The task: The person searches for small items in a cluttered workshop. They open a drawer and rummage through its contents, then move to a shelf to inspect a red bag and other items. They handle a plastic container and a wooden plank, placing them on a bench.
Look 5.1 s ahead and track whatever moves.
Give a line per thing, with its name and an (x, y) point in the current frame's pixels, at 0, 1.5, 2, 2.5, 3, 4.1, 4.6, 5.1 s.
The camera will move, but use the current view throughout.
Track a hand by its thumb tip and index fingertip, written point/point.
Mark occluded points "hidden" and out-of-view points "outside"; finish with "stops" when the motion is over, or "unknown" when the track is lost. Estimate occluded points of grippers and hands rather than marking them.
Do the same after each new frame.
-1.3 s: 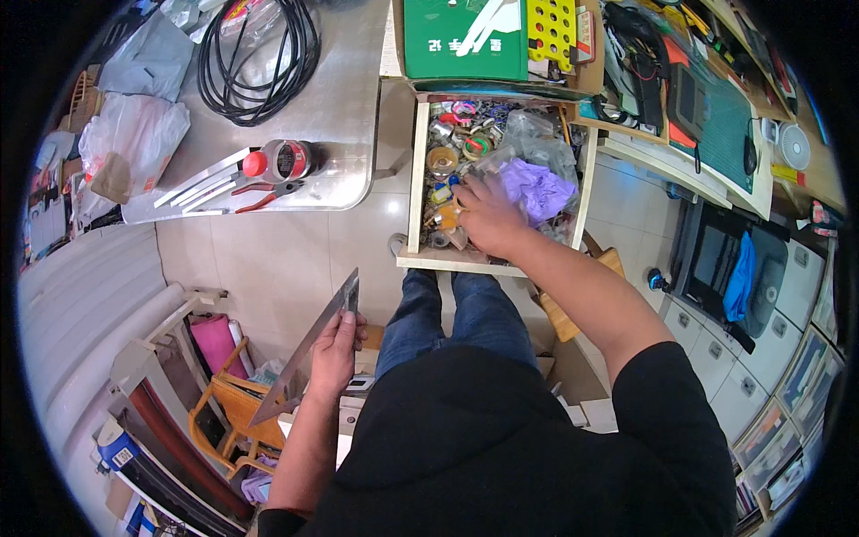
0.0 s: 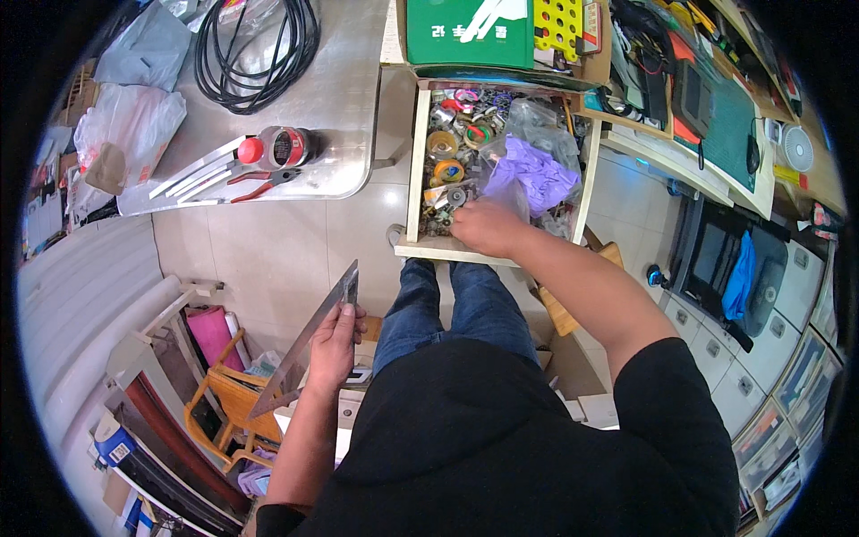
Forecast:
metal triangle square ruler: (311, 338) (306, 343) (306, 343) (303, 339) (303, 336) (292, 327) (278, 338) (273, 334)
wooden drawer of small parts: (497, 175) (497, 175) (497, 175) (494, 173) (500, 174) (501, 166) (507, 131) (513, 127)
purple rubber gloves: (533, 175) (547, 158) (537, 109) stops
small clear bag with tape roll: (507, 201) (494, 163) (464, 192) (503, 197) (503, 197) (503, 197) (503, 197) hidden
left hand: (348, 307)/(361, 308) (340, 312)/(352, 314) (341, 312)/(352, 311) (339, 305)/(350, 304) (341, 300)/(351, 295) (327, 289)/(342, 282) (302, 289)/(311, 265) (294, 294)/(302, 268)
right hand: (466, 237)/(465, 235) (487, 193)/(483, 191) (483, 208)/(482, 206) (495, 251)/(491, 242) (501, 250)/(501, 239) (521, 240)/(507, 253) (529, 161)/(522, 172) (504, 230)/(508, 228)

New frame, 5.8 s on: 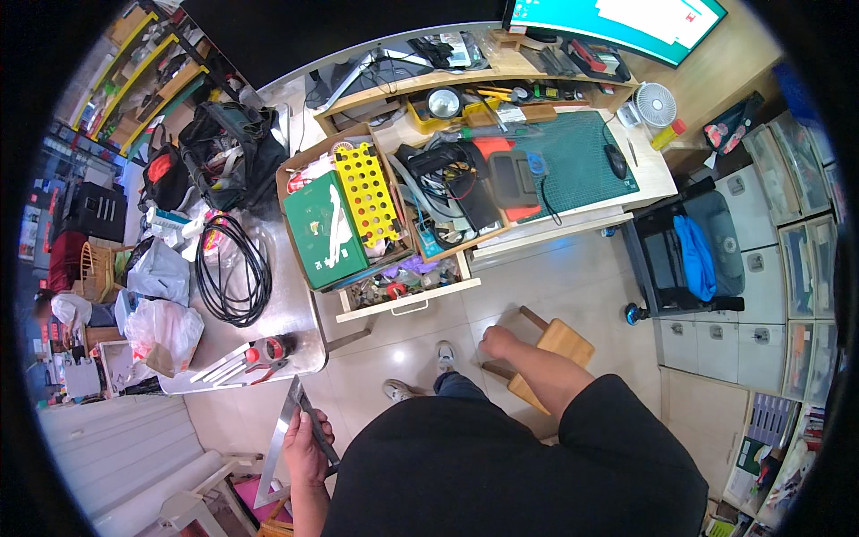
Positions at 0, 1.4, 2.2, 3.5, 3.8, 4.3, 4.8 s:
metal triangle square ruler: (289, 436) (266, 438) (276, 434) (188, 487) (183, 494) (118, 451) (105, 433)
left hand: (303, 413)/(308, 405) (278, 412)/(282, 402) (288, 417)/(291, 405) (185, 488)/(190, 478) (172, 512)/(179, 502) (121, 462)/(130, 458) (113, 450)/(111, 441)
right hand: (479, 345)/(488, 343) (464, 332)/(471, 332) (464, 335)/(472, 333) (217, 480)/(215, 467) (198, 486)/(197, 475) (122, 420)/(137, 425) (94, 420)/(95, 420)

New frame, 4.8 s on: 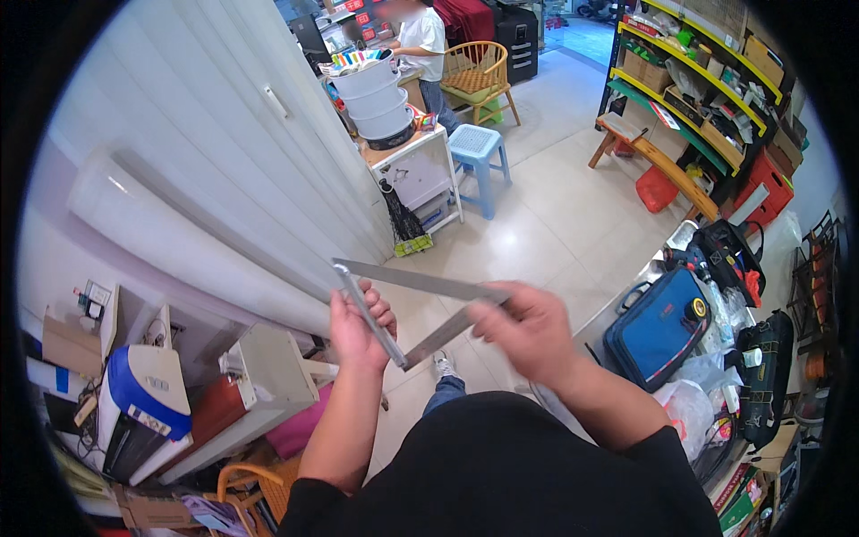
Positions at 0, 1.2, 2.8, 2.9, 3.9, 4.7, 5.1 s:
metal triangle square ruler: (409, 306) (426, 186) (558, 81) (559, 80) (589, 66) (602, 74) (624, 94)
left hand: (334, 286)/(361, 283) (416, 159)/(428, 163) (559, 85)/(561, 88) (559, 85)/(562, 87) (588, 66)/(588, 67) (605, 76)/(604, 76) (633, 97)/(632, 98)
right hand: (479, 315)/(474, 310) (417, 141)/(420, 129) (593, 222)/(592, 232) (594, 215)/(594, 225) (617, 170)/(619, 174) (626, 135)/(624, 143) (642, 196)/(641, 201)

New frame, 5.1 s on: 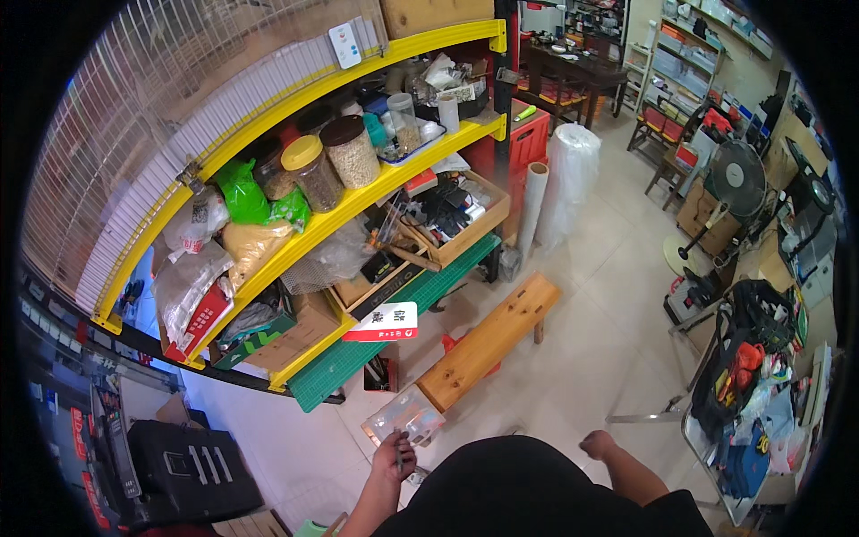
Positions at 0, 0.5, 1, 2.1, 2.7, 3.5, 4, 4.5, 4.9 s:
metal triangle square ruler: (399, 454) (433, 385) hidden (724, 231) (762, 283) (763, 301) (768, 306) (772, 312) hidden
left hand: (397, 430)/(402, 434) (414, 371)/(423, 375) (473, 332)/(467, 343) (725, 217)/(716, 222) (764, 271)/(761, 277) (723, 264)/(716, 268) (628, 213)/(621, 217) (610, 165)/(606, 170) (568, 156)/(563, 159)
right hand: (586, 449)/(588, 448) (602, 452)/(604, 450) (615, 380)/(616, 386) (735, 265)/(738, 263) (770, 303)/(767, 307) (773, 312)/(776, 313) (713, 209)/(713, 211) (675, 257)/(678, 265) (656, 167)/(657, 173)

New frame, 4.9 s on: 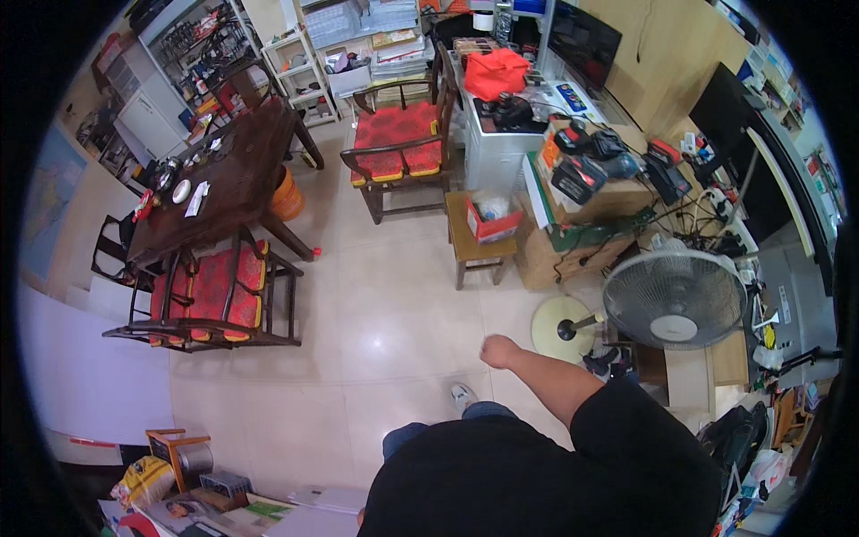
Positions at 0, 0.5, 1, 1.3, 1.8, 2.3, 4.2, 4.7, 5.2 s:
clear plastic bag with white and blue roll: (493, 207) (493, 207) (496, 204) (490, 208) (514, 228) (510, 209) (509, 196) stops
small red cardboard box: (491, 223) (491, 223) (491, 223) (491, 223) (491, 223) (491, 223) (486, 240) (488, 230) (492, 216)
left hand: (376, 500)/(375, 502) (304, 433)/(309, 437) (324, 284)/(324, 287) (330, 283)/(327, 287) (324, 289)/(322, 294) (331, 285)/(327, 290) (322, 307)/(319, 310) (325, 307)/(322, 312) (335, 234)/(338, 237)
right hand: (482, 357)/(489, 358) (455, 301)/(456, 303) (492, 216)/(502, 218) (494, 222)/(500, 222) (543, 245)/(533, 242) (527, 225)/(525, 224) (488, 240)/(490, 246) (498, 234)/(497, 236) (460, 182)/(455, 182)

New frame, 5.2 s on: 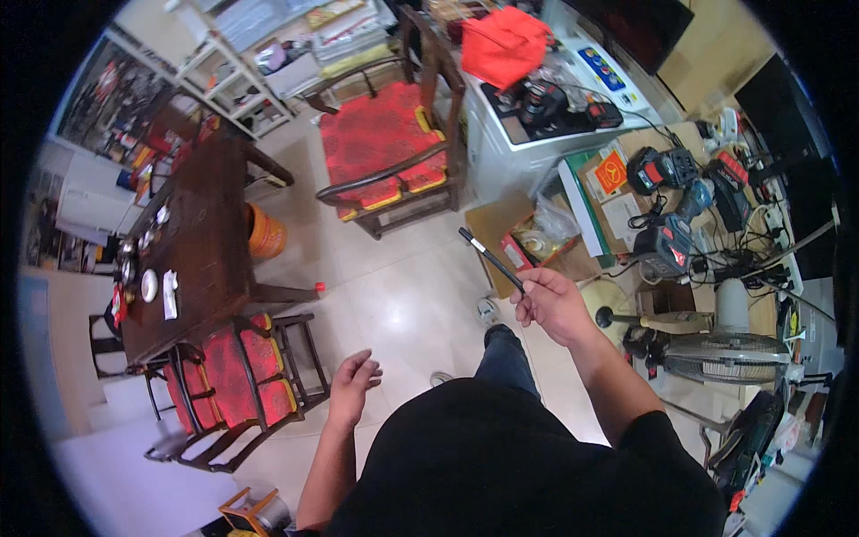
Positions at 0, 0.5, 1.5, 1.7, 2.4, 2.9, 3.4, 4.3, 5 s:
black pen: (493, 262) (368, 376) (261, 316) (245, 283) hidden hidden hidden hidden hidden
left hand: (369, 364)/(370, 355) (332, 378)/(335, 360) (383, 493)/(387, 493) (414, 494)/(422, 493) (396, 428)/(409, 424) (416, 469)/(424, 462) (450, 484)/(455, 478) outside outside
right hand: (527, 282)/(517, 277) (405, 373)/(399, 370) (259, 316)/(264, 317) (243, 285)/(248, 281) (184, 313)/(184, 304) (200, 447)/(198, 439) (226, 456)/(207, 458) (187, 425)/(178, 415) (216, 493)/(211, 488)

